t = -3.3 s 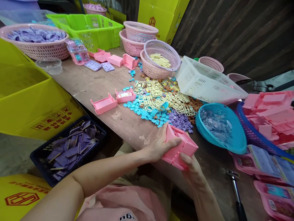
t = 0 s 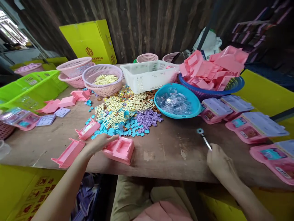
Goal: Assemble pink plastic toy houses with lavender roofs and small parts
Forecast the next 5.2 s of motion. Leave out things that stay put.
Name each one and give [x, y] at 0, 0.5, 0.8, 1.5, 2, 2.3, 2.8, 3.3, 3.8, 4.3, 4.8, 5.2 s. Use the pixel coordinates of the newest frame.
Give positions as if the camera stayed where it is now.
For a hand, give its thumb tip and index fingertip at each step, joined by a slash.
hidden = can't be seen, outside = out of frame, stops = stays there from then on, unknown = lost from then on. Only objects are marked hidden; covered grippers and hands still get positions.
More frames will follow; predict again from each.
pink toy house body: [119, 150] [124, 150] [124, 150] [124, 150] [125, 148] [128, 146] [141, 170] [132, 163] [134, 166] [139, 164] stops
small hammer with black handle: [209, 146] [148, 149] [140, 150] [138, 161] [151, 147] [183, 143] [195, 156] stops
left hand: [120, 136]/[112, 147] [121, 141]/[115, 139] [122, 142]/[116, 140] [121, 142]/[116, 140] [122, 141]/[116, 142] [123, 136]/[121, 141] [133, 180]/[125, 151] [127, 166]/[126, 150] [127, 168]/[133, 158] [125, 155]/[125, 142] [136, 159]/[133, 148] [138, 159]/[133, 148]
right hand: [210, 150]/[205, 149] [151, 153]/[141, 139] [149, 157]/[135, 142] [148, 166]/[133, 151] [156, 150]/[149, 137] [184, 147]/[180, 138] [146, 154]/[138, 152] [133, 169]/[129, 140] [158, 174]/[136, 143] [139, 160]/[138, 145] [136, 154]/[138, 148] [136, 153]/[139, 148]

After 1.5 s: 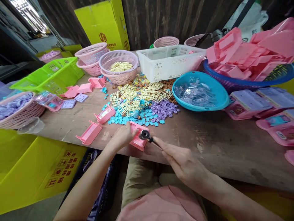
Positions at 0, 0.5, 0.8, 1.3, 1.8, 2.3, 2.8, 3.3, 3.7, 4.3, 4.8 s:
pink toy house body: [138, 136] [139, 135] [143, 133] [160, 155] [149, 148] [151, 152] [154, 151] stops
small hammer with black handle: [158, 146] [169, 136] [201, 137] [213, 151] stops
left hand: [136, 129]/[131, 127] [137, 128]/[130, 129] [139, 123]/[137, 128] [151, 163]/[146, 136] [144, 150]/[142, 136] [144, 152]/[150, 144] [140, 141]/[140, 130] [152, 146]/[148, 136] [153, 146]/[149, 135] [152, 146]/[148, 137] [147, 140]/[147, 135]
right hand: [165, 153]/[153, 137] [173, 139]/[166, 126] [201, 141]/[197, 131] [166, 141]/[156, 139] [154, 152]/[147, 127] [182, 160]/[155, 130] [155, 147]/[153, 134] [151, 141]/[153, 136] stops

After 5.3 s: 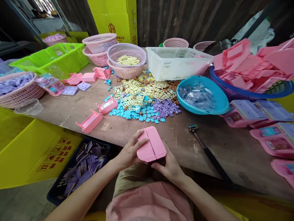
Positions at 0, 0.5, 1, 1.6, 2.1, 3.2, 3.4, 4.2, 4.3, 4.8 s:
pink toy house body: [151, 145] [147, 146] [140, 138] [141, 139] [141, 140] [155, 144] [159, 141] [153, 148] [153, 148] [159, 134]
small hammer with black handle: [208, 152] [208, 152] [202, 142] [169, 141] [168, 144] [217, 156] stops
left hand: [147, 166]/[147, 137] [142, 145]/[146, 140] [148, 134]/[143, 132] [139, 128]/[138, 131] [139, 128]/[137, 131] [151, 142]/[155, 135] [151, 150]/[145, 117] [156, 166]/[155, 130] [158, 168]/[157, 131] [160, 158]/[145, 115]
right hand: [155, 161]/[158, 139] [143, 158]/[152, 127] [201, 144]/[200, 145] [170, 146]/[161, 141] [170, 145]/[160, 144] [155, 159]/[164, 132] [160, 155]/[172, 139] [150, 165]/[159, 129] [149, 162]/[156, 129] [153, 151]/[171, 128]

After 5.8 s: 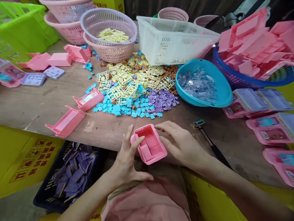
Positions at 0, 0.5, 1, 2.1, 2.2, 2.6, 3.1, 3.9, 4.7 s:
pink toy house body: [149, 144] [147, 147] [147, 148] [153, 137] [145, 135] [144, 140] [144, 140] [141, 135] [146, 133]
small hammer with black handle: [214, 146] [214, 146] [214, 146] [214, 146] [214, 146] [201, 144] [172, 146] [193, 149] [188, 162]
left hand: [153, 177]/[144, 139] [148, 165]/[141, 149] [148, 166]/[140, 147] [149, 154]/[132, 118] [140, 148]/[133, 115] [141, 151]/[152, 124] [142, 150]/[148, 126] [141, 144]/[134, 114] [141, 125]/[142, 119]
right hand: [160, 137]/[152, 131] [156, 141]/[150, 134] [156, 141]/[149, 131] [169, 150]/[170, 133] [184, 146]/[186, 132] [203, 149]/[195, 145] [182, 155]/[171, 139] [193, 153]/[187, 137] [188, 165]/[182, 148]

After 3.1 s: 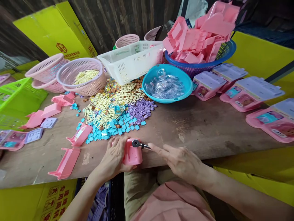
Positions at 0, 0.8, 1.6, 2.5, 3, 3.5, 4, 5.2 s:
pink toy house body: [132, 152] [123, 150] [132, 145] [133, 142] [121, 148] [142, 159] [141, 166] [146, 166]
small hammer with black handle: [153, 149] [168, 145] [168, 158] [144, 166] [207, 121] [221, 136] stops
left hand: [134, 163]/[131, 139] [124, 159]/[114, 134] [125, 140]/[125, 134] [124, 140]/[126, 136] [110, 142]/[115, 138] [128, 148]/[128, 141] [126, 150]/[135, 142] [142, 174]/[134, 142]
right hand: [166, 153]/[149, 143] [171, 148]/[161, 136] [170, 161]/[159, 148] [156, 171]/[139, 161] [213, 129]/[208, 118] [166, 162]/[155, 139] [153, 168]/[143, 145] [151, 177]/[142, 151]

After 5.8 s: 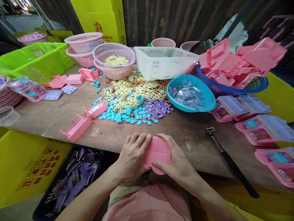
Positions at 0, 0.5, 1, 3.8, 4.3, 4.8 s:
pink toy house body: [157, 154] [152, 152] [153, 153] [120, 131] stops
pink toy house back wall: [77, 128] [77, 128] [77, 128] [75, 126] [64, 122] [158, 133]
pink toy house front wall: hidden hidden hidden hidden [168, 134] [185, 141]
left hand: [152, 162]/[153, 137] [150, 160]/[149, 135] [149, 161]/[150, 136] [71, 124]/[65, 121] [59, 124]/[55, 117] [142, 128]/[147, 112]

